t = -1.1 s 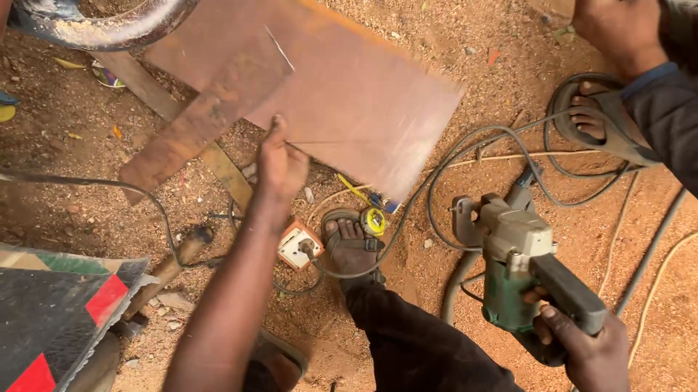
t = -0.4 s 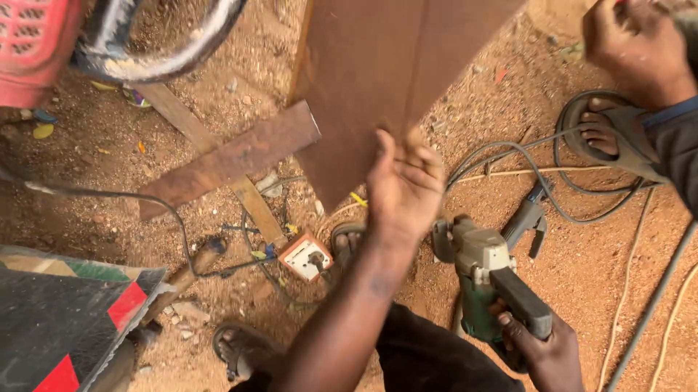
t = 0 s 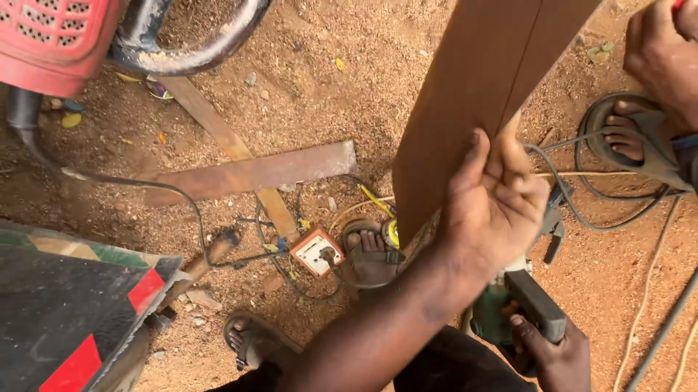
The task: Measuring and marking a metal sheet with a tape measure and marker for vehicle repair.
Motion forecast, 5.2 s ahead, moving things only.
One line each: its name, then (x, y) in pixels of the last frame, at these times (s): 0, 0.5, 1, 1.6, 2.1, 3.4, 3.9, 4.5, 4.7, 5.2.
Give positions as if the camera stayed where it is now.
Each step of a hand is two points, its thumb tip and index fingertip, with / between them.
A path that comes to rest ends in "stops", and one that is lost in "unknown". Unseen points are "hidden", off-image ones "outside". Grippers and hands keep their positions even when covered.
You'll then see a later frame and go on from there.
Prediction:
large rusty metal sheet: (480, 87) (336, 99) (333, 97) (330, 116) (348, 187) (349, 189) (352, 192) (354, 197) stops
green electric metal shear: (504, 303) (499, 272) (499, 268) (486, 252) (479, 238) (453, 238) (453, 238) (452, 227) (448, 222) (445, 209)
left hand: (472, 133)/(501, 129) (372, 105)/(393, 91) (323, 114)/(301, 101) (297, 113)/(290, 112) (302, 191)/(302, 191) (304, 204)/(305, 219) (308, 206)/(309, 218) (310, 209)/(312, 217) stops
right hand: (516, 319)/(518, 306) (517, 311)/(518, 297) (516, 306)/(516, 298) (505, 283)/(504, 279) (494, 278)/(495, 267) (476, 284)/(480, 259) (477, 282)/(476, 266) (469, 271)/(473, 264) (466, 262)/(472, 257) (464, 243)/(469, 237)

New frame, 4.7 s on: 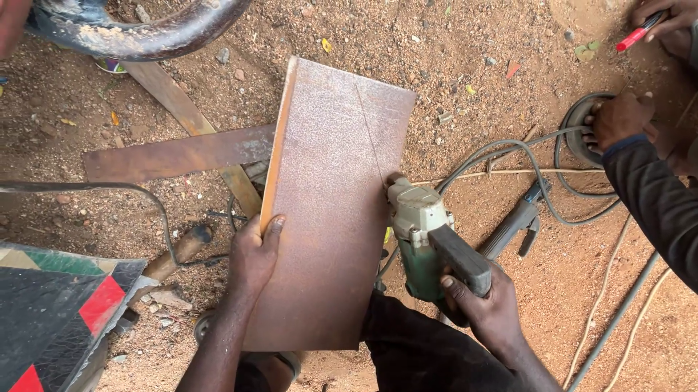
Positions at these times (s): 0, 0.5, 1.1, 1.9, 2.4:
large rusty metal sheet: (329, 209) (329, 212) (327, 215) (326, 221) (320, 241)
green electric metal shear: (425, 237) (423, 224) (416, 200) (411, 161) (408, 123)
left hand: (280, 221)/(280, 229) (283, 223)/(281, 226) (284, 225)/(279, 228) (287, 227)/(279, 234) (291, 236)/(283, 237)
right hand: (443, 280)/(448, 274) (442, 261)/(446, 254) (442, 227)/(445, 223) (442, 171)/(445, 175) (433, 128)/(435, 121)

